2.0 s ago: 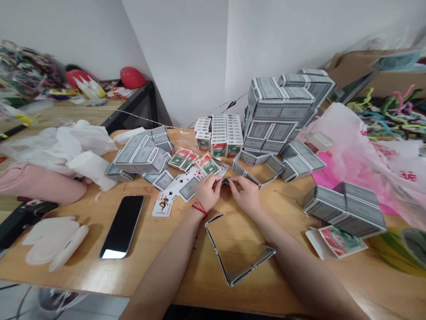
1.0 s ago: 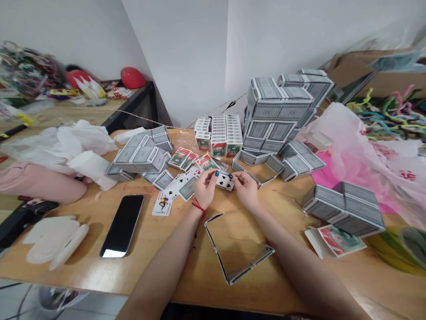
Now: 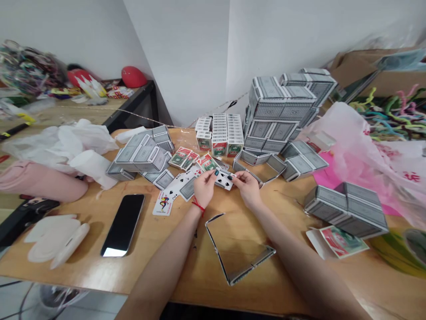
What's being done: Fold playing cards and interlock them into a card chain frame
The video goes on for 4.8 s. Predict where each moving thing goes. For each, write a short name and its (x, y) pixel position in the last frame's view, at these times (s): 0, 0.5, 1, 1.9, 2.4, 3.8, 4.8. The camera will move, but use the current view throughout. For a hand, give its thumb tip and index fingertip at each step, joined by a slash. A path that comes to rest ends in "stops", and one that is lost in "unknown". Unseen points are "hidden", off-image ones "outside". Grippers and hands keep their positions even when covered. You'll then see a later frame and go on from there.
left hand: (216, 174)/(218, 171) (215, 174)/(217, 168) (214, 175)/(217, 168) (218, 182)/(216, 181) (222, 180)/(219, 179) stops

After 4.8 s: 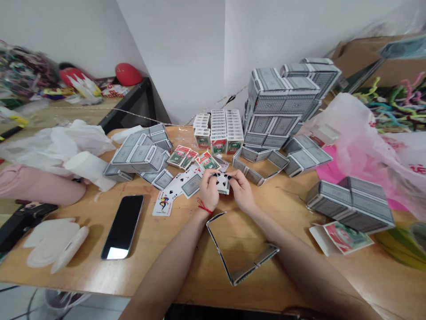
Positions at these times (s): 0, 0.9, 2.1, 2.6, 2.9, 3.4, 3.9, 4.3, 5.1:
folded spade playing cards: (223, 183) (225, 185) (221, 188) (221, 192) (222, 185) (222, 185) (222, 185) (224, 184) (228, 177)
left hand: (214, 177)/(220, 175) (218, 179)/(223, 177) (212, 180)/(220, 181) (214, 181)/(222, 185) (214, 173)/(218, 172) (221, 174)/(221, 177) (221, 174)/(221, 180) (223, 176)/(222, 182) (224, 177)/(225, 178)
right hand: (230, 180)/(227, 178) (232, 180)/(231, 181) (229, 181)/(228, 181) (227, 188)/(227, 189) (224, 182)/(227, 186) (225, 183)/(226, 187) (223, 181)/(226, 185) (223, 181)/(227, 186) (235, 176)/(231, 178)

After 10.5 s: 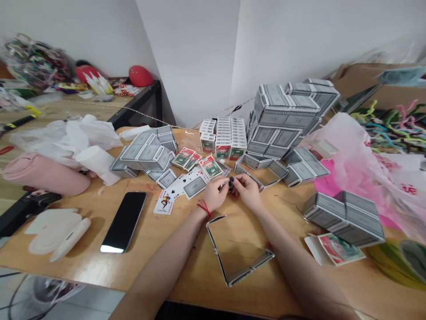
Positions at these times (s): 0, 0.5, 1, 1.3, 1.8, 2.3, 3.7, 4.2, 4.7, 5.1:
left hand: (228, 184)/(232, 182) (226, 183)/(226, 184) (225, 183)/(228, 182) (225, 182)/(230, 183) (226, 183)/(228, 183) (226, 186)/(231, 185) (222, 185)/(226, 178) (224, 182)/(227, 180) (224, 184)/(229, 179) (225, 184)/(226, 173)
right hand: (233, 180)/(232, 182) (232, 182)/(231, 191) (236, 182)/(233, 190) (237, 183)/(232, 189) (235, 182)/(231, 185) (238, 181)/(233, 186) (235, 183)/(230, 182) (236, 186)/(228, 181) (239, 186)/(231, 180) (240, 182)/(234, 176)

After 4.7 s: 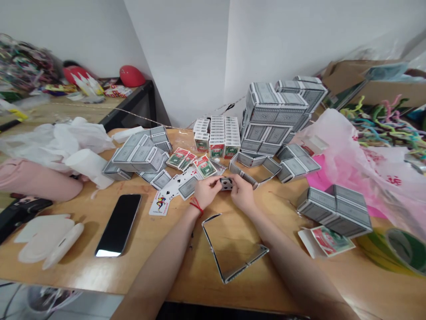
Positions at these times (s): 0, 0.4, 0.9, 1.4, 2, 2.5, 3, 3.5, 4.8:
left hand: (219, 183)/(224, 178) (220, 183)/(221, 171) (218, 181)/(220, 176) (218, 181)/(220, 177) (222, 183)/(226, 180) (220, 181)/(221, 175) (218, 179)/(218, 170) (215, 177)/(217, 171) (218, 179)/(219, 180)
right hand: (234, 184)/(226, 179) (235, 179)/(229, 175) (230, 180)/(226, 175) (231, 179)/(226, 177) (231, 178)/(227, 177) (226, 183)/(228, 172) (221, 181)/(223, 183) (222, 182)/(222, 178) (226, 179)/(225, 181)

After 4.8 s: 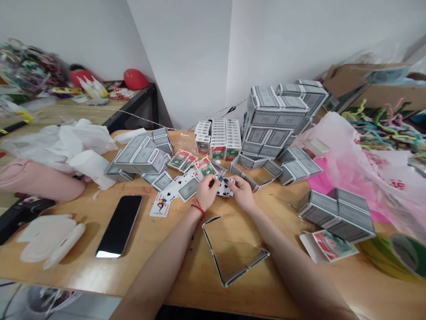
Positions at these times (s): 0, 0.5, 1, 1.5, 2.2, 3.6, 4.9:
left hand: (219, 182)/(220, 182) (219, 183)/(220, 186) (217, 181)/(218, 185) (213, 178)/(216, 175) (218, 178)/(220, 180) (219, 181)/(221, 178) (216, 181)/(215, 175)
right hand: (227, 182)/(226, 183) (226, 185)/(223, 189) (227, 191)/(218, 187) (226, 191)/(219, 185) (230, 184)/(226, 183) (233, 181)/(228, 179) (234, 176)/(226, 178)

